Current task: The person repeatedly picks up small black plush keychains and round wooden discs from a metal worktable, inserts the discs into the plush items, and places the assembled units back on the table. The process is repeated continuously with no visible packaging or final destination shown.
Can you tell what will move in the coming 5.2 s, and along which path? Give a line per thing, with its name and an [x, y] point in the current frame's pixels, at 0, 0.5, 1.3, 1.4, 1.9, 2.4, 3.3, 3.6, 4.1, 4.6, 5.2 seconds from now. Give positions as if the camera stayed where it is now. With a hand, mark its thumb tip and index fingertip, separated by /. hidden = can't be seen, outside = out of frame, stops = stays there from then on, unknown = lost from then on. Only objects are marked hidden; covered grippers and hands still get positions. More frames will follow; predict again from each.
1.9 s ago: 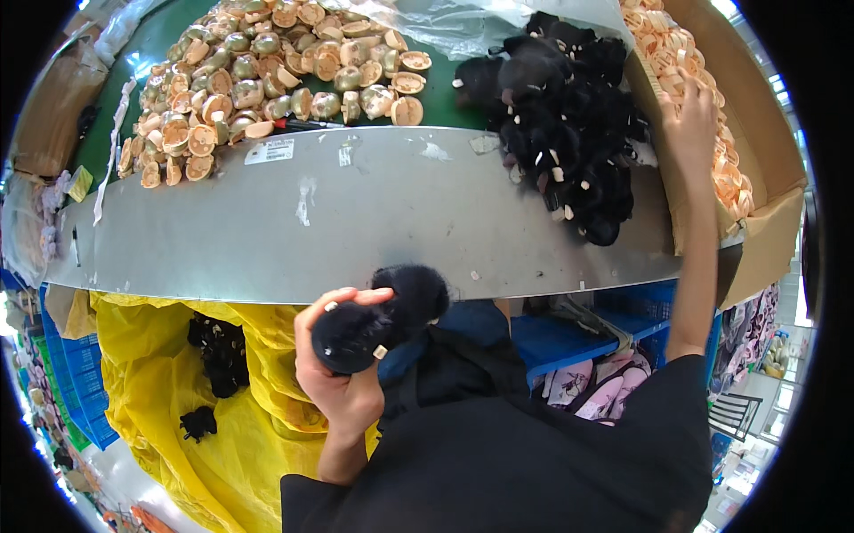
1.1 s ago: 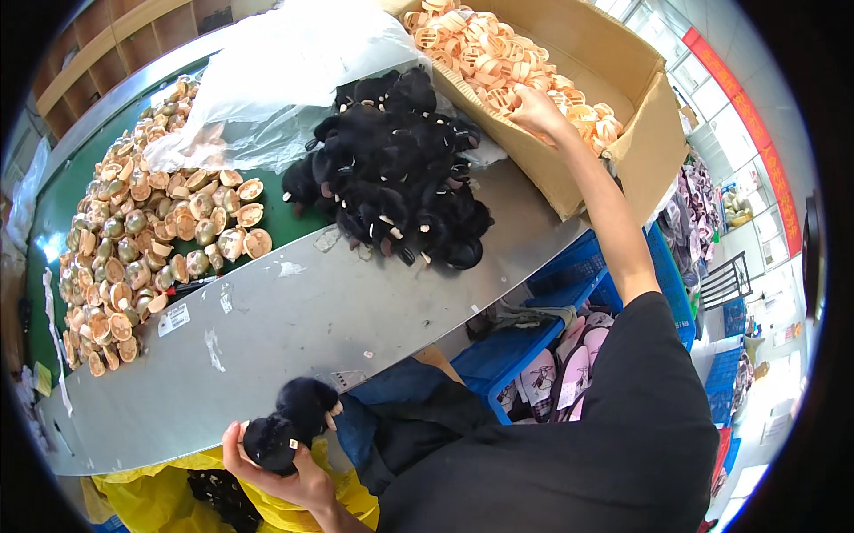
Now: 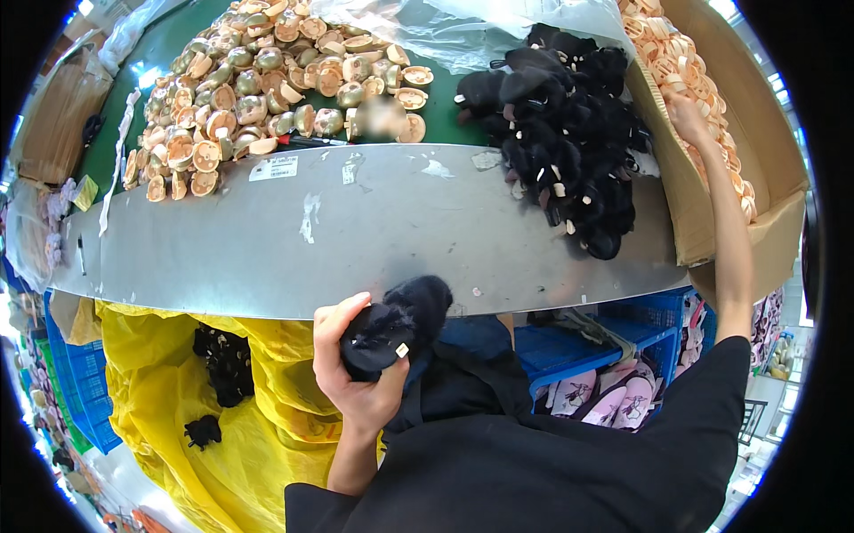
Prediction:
black plush keychain: [394, 326] [384, 328] [354, 346] [353, 348] [361, 361] [353, 319] [342, 313] [335, 317] [232, 395] hidden hidden
beige slotted disc: [674, 109] [459, 321] [389, 336] [389, 335] [391, 356] [376, 344] hidden hidden hidden hidden hidden
gold domed shell: hidden hidden hidden hidden hidden hidden hidden hidden hidden [259, 140] [324, 120]
left hand: [398, 347]/[365, 302] [410, 341]/[357, 294] [404, 348]/[374, 319] [403, 348]/[369, 319] [400, 343]/[337, 321] [342, 327]/[343, 315] [370, 323]/[361, 332] [355, 331]/[350, 345] [214, 400]/[207, 402] [237, 377]/[230, 373] [315, 309]/[305, 301]
right hand: [669, 100]/[666, 90] [481, 330]/[466, 255] [402, 353]/[399, 312] [401, 350]/[394, 307] [359, 302]/[379, 325] [349, 361]/[390, 322] [354, 293]/[347, 289] [339, 265]/[337, 272] [225, 178]/[245, 154] [259, 145]/[269, 132] [317, 124]/[333, 113]

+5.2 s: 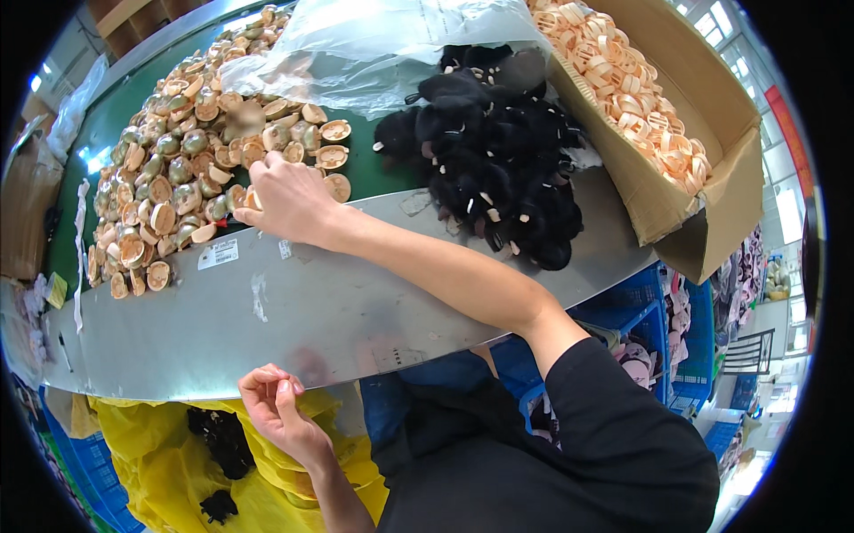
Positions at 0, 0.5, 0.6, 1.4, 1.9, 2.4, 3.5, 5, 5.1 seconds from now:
gold domed shell: [254, 199] [539, 233] [577, 240] [503, 313] [420, 381] hidden [387, 366] [378, 376] [379, 376]
black plush keychain: [544, 240] [544, 240] [543, 237] [387, 365] [364, 373] [374, 355] [314, 411] [333, 418] [335, 421]
left hand: [283, 383]/[272, 378] [297, 394]/[290, 390] [304, 391]/[295, 386] [389, 376]/[365, 358] [353, 373]/[315, 348] [399, 426]/[362, 374] [320, 421]/[281, 390] [327, 433]/[319, 385] [335, 434]/[323, 388]
right hand: [247, 204]/[261, 189] [575, 212]/[572, 203] [558, 227]/[568, 215] [416, 378]/[420, 349] [378, 387]/[385, 370] [376, 374]/[372, 360] [353, 388]/[359, 373] [344, 390]/[353, 381] [346, 390]/[355, 381]

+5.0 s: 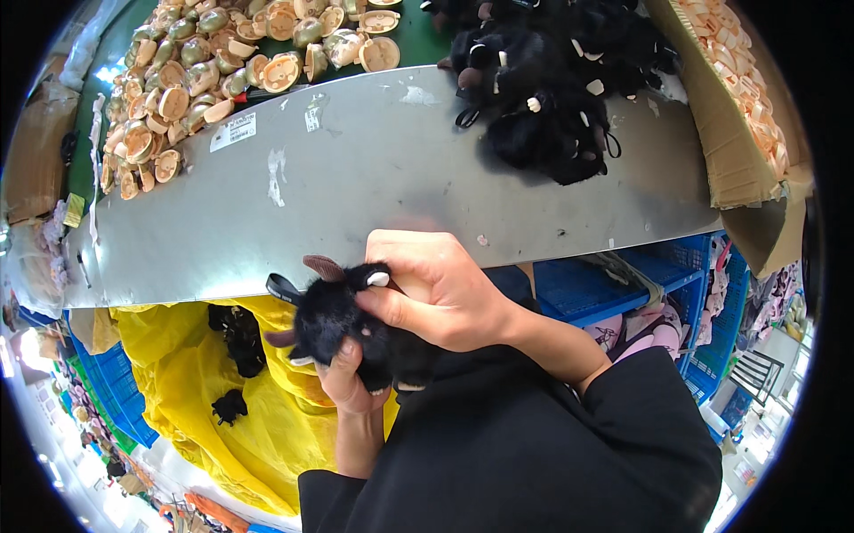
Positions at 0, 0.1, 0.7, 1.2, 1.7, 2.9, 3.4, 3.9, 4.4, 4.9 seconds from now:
gold domed shell: [411, 285] [413, 284] [455, 261] [442, 290] [416, 297] [406, 281] [400, 261] [418, 291] [409, 268] [391, 257]
black plush keychain: [350, 326] [351, 331] [350, 323] [349, 317] [355, 318] [383, 337] [390, 325] [368, 299] [375, 286] [372, 270]
left hand: [338, 348]/[339, 285] [347, 350]/[343, 289] [361, 315]/[335, 274] [334, 301]/[334, 272] [360, 314]/[346, 289] [344, 351]/[367, 284] [390, 360]/[387, 291] [385, 315]/[364, 278] [386, 293]/[375, 265] [380, 270]/[362, 278]
right hand: [365, 299]/[379, 287] [368, 298]/[380, 287] [431, 264]/[419, 224] [413, 308]/[413, 272] [387, 310]/[382, 269] [376, 326]/[374, 277] [380, 279]/[375, 257] [400, 312]/[398, 258] [377, 286]/[392, 224] [394, 241]/[387, 212]

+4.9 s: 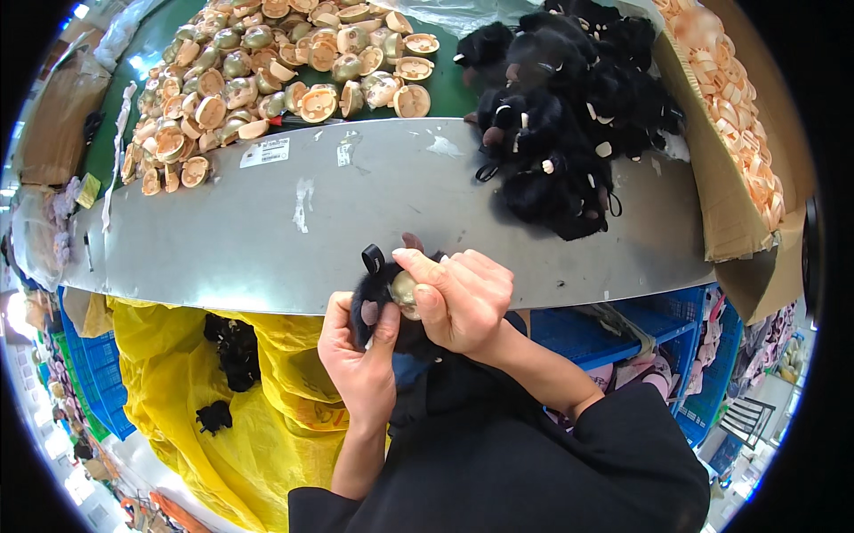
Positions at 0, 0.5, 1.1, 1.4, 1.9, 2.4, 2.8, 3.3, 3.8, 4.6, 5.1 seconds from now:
gold domed shell: [407, 293] [419, 342] [400, 391] hidden hidden hidden hidden hidden hidden hidden hidden
black plush keychain: [387, 304] [394, 351] [369, 381] [387, 406] [394, 395] [357, 365] [441, 314] [432, 286] [382, 285] [365, 358] [377, 408]
beige slotted disc: hidden hidden hidden hidden hidden hidden hidden hidden [704, 44] [406, 341] [405, 411]
left hand: [394, 304]/[375, 310] [402, 352]/[377, 334] [384, 389]/[362, 362] [385, 419]/[358, 390] [399, 409]/[356, 406] [375, 359]/[336, 355] [438, 349]/[400, 286] [418, 309]/[401, 266] [373, 303]/[362, 274] [405, 350]/[380, 324] [417, 366]/[384, 350]
right hand: [411, 280]/[407, 253] [430, 355]/[390, 290] [417, 434]/[384, 388] [399, 426]/[411, 411] [399, 412]/[421, 402] [377, 426]/[387, 379] [459, 352]/[461, 338] [709, 66]/[718, 71] [698, 50]/[710, 30] [414, 371]/[384, 286] [369, 347]/[403, 358]

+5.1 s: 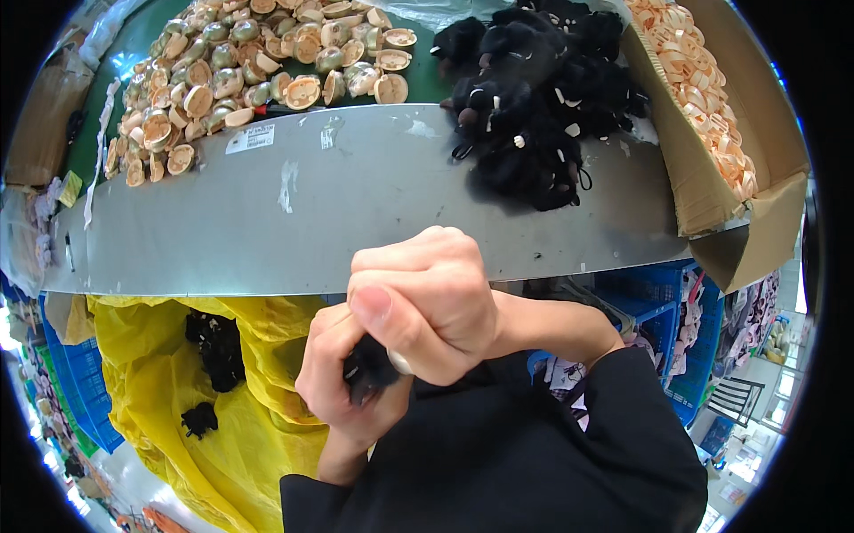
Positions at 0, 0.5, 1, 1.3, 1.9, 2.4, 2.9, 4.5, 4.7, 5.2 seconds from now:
black plush keychain: [370, 366] [348, 275] [357, 268] [341, 283] [327, 298] hidden hidden hidden hidden hidden
beige slotted disc: [400, 360] [381, 295] [376, 265] [354, 277] hidden hidden hidden hidden hidden hidden
gold domed shell: [362, 79] [362, 79] [362, 79] [362, 79] [362, 79] [362, 73] [556, 74] hidden hidden [446, 287]
black plush keychain: [528, 172] [528, 172] [528, 172] [528, 172] [528, 172] [528, 172] [528, 172] [421, 282] [420, 276] [386, 308]
left hand: [405, 329]/[373, 308] [341, 281]/[343, 286] [378, 283]/[366, 298] [357, 289]/[356, 303] [329, 319]/[323, 323] [206, 392]/[186, 384] [284, 319]/[270, 305] [392, 281]/[370, 278] [408, 307]/[368, 251] [370, 306]/[350, 270]
right hand: [363, 291]/[394, 309] [362, 316]/[395, 275] [374, 266]/[381, 246] [365, 265]/[355, 254] [333, 209]/[335, 197] [352, 94]/[354, 67] [585, 44]/[551, 56] [450, 272]/[451, 266] [437, 271]/[442, 272] [401, 298]/[406, 277]

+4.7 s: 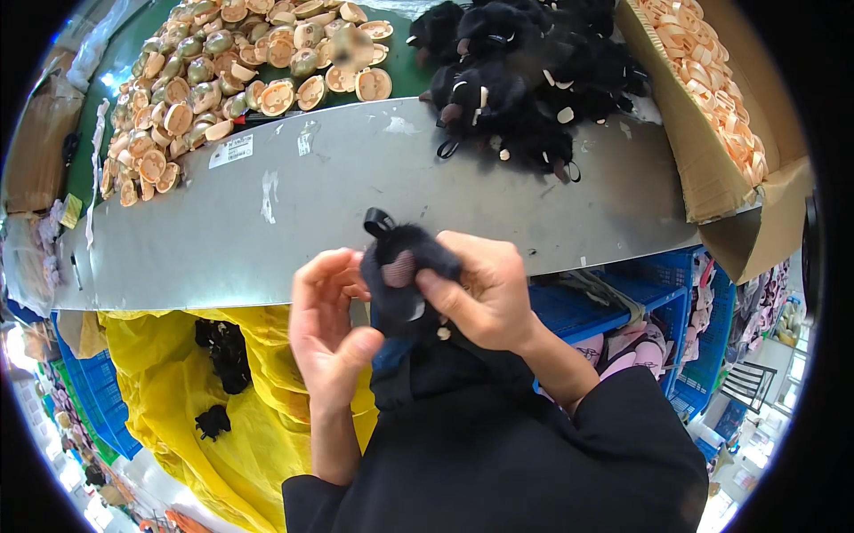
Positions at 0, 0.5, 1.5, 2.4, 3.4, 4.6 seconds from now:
gold domed shell: hidden [426, 296] [428, 294] [433, 268] [424, 307] [414, 294]
black plush keychain: [404, 282] [368, 317] [349, 312] [360, 319] [334, 321] [338, 315]
left hand: [386, 320]/[344, 263] [350, 318]/[332, 281] [368, 331]/[345, 261] [352, 337]/[337, 293] [362, 310]/[321, 261] [354, 300]/[308, 253]
right hand: [418, 279]/[424, 279] [381, 309]/[386, 288] [383, 297]/[394, 294] [389, 268]/[399, 266] [408, 303]/[395, 279] [392, 296]/[378, 244]

